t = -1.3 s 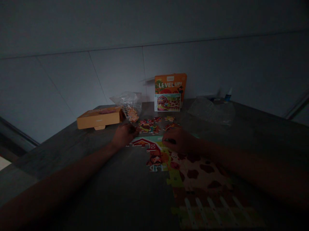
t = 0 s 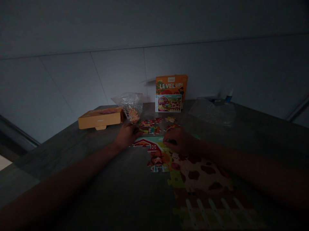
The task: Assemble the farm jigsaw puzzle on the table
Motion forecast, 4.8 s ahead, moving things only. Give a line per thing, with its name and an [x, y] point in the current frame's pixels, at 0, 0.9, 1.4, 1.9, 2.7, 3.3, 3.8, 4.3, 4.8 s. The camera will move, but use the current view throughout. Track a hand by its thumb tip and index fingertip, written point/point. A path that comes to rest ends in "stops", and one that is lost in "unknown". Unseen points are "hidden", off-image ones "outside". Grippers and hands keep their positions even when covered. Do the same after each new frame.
yellow-green and red puzzle piece: [141, 130] [140, 131] [143, 130] [156, 137] [155, 139] stops
left hand: [141, 132]/[139, 131] [137, 131]/[136, 132] [140, 131]/[140, 130] [149, 139]/[150, 139] [150, 145]/[150, 142] [151, 145]/[150, 142] [151, 147]/[151, 143] [152, 149]/[152, 144] [153, 149]/[154, 136]
right hand: [165, 143]/[166, 145] [165, 143]/[166, 145] [165, 143]/[164, 143] [164, 144]/[157, 131] [164, 143]/[157, 133] stops

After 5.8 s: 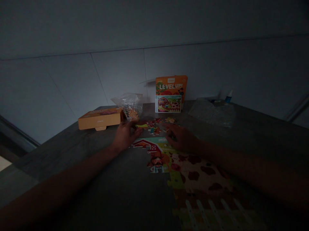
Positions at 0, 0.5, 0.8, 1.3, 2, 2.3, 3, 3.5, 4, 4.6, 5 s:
puzzle piece with farmer's blue overalls: [154, 131] [154, 131] [154, 131] [154, 131] [154, 131] [157, 132] [160, 132] [160, 132] [158, 131] [158, 133] [157, 137]
left hand: [142, 131]/[139, 125] [146, 138]/[149, 128] [149, 143]/[154, 135] [148, 142]/[152, 135] [149, 142]/[154, 136] [149, 143]/[156, 137] [149, 143]/[156, 137] [148, 142]/[156, 137] [148, 142]/[157, 135] [148, 143]/[154, 134] [149, 144]/[153, 134]
right hand: [168, 137]/[161, 126] [167, 136]/[163, 132] [167, 138]/[163, 133] [167, 137]/[163, 133] [166, 138]/[161, 133] [164, 141]/[160, 127] [165, 142]/[161, 123] [165, 134]/[161, 122] [166, 139]/[160, 133] [167, 137]/[159, 134] [164, 143]/[158, 133]

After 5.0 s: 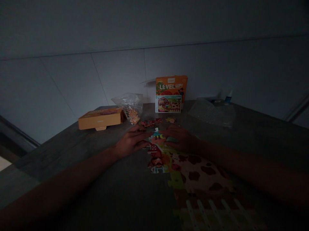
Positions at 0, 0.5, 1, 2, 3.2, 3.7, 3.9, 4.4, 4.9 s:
puzzle piece with farmer's blue overalls: [157, 137] [157, 139] [157, 139] [157, 140] [158, 143] [158, 143] [157, 142] [159, 149] [160, 183]
left hand: [149, 144]/[154, 134] [149, 143]/[153, 132] [150, 143]/[153, 134] [150, 143]/[150, 138] [150, 146]/[151, 144] [150, 146]/[151, 144] [150, 147]/[150, 144] [150, 151]/[151, 149] [154, 163]/[161, 155]
right hand: [165, 143]/[158, 133] [164, 146]/[158, 137] [165, 138]/[159, 133] [164, 139]/[160, 135] [165, 143]/[159, 138] [165, 143]/[160, 139] [165, 142]/[160, 138] [166, 148]/[162, 146] [167, 181]/[167, 174]

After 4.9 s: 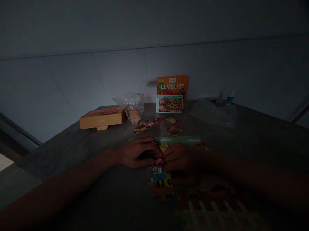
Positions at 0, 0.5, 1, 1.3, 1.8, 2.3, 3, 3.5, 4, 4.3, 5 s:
left hand: [155, 163]/[162, 156] [151, 179]/[164, 151] [149, 183]/[164, 151] [150, 181]/[165, 151] stops
right hand: [168, 182]/[168, 175] [170, 181]/[156, 172] [172, 181]/[161, 173] [171, 183]/[158, 174] [173, 185]/[160, 175] [172, 185]/[161, 176] [174, 186]/[164, 177] [173, 186]/[162, 176] [171, 182]/[163, 176] [170, 181]/[162, 176] [170, 183]/[163, 175]

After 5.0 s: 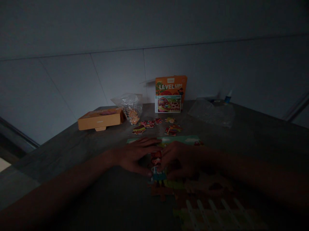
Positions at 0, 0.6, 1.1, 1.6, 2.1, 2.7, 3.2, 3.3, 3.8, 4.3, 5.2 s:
yellow-green and red puzzle piece: [139, 130] [139, 130] [139, 130] [139, 130] [139, 130] [139, 130] [138, 130] [139, 129] [150, 135] [156, 145] [147, 138]
left hand: [150, 181]/[164, 150] [150, 182]/[164, 150] [153, 172]/[162, 145] [153, 168]/[161, 144] [150, 154]/[155, 145] [144, 146]/[147, 142] [137, 131]/[135, 131] [138, 131]/[135, 131] [144, 134]/[144, 134] [150, 145]/[156, 141] [141, 134]/[145, 134]
right hand: [169, 183]/[161, 175] [167, 180]/[163, 175] [164, 161]/[172, 162] [168, 154]/[173, 154] [166, 150]/[171, 151] [164, 151]/[168, 153] [167, 146]/[170, 149] [167, 146]/[171, 149] [164, 144]/[161, 135] [164, 144]/[157, 138] [167, 137]/[165, 136]

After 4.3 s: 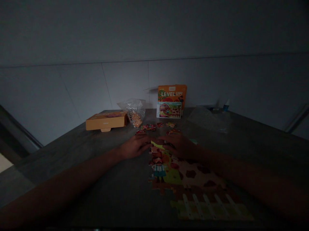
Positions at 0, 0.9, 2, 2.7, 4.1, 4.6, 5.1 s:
yellow-green and red puzzle piece: [157, 145] [149, 138] hidden [144, 132] hidden hidden hidden
red, purple and yellow puzzle piece: [174, 132] hidden [164, 136] [159, 139] [153, 137] [147, 133] [149, 134]
left hand: [152, 145]/[157, 142] [143, 135]/[147, 135] [150, 147]/[160, 136] [153, 151]/[163, 144] [151, 142]/[154, 143] [142, 133]/[147, 128] [143, 135]/[147, 133]
right hand: [164, 146]/[158, 140] [167, 139]/[165, 138] [169, 136]/[164, 129] [166, 143]/[159, 135] [166, 143]/[159, 131] [171, 134]/[171, 127] unknown

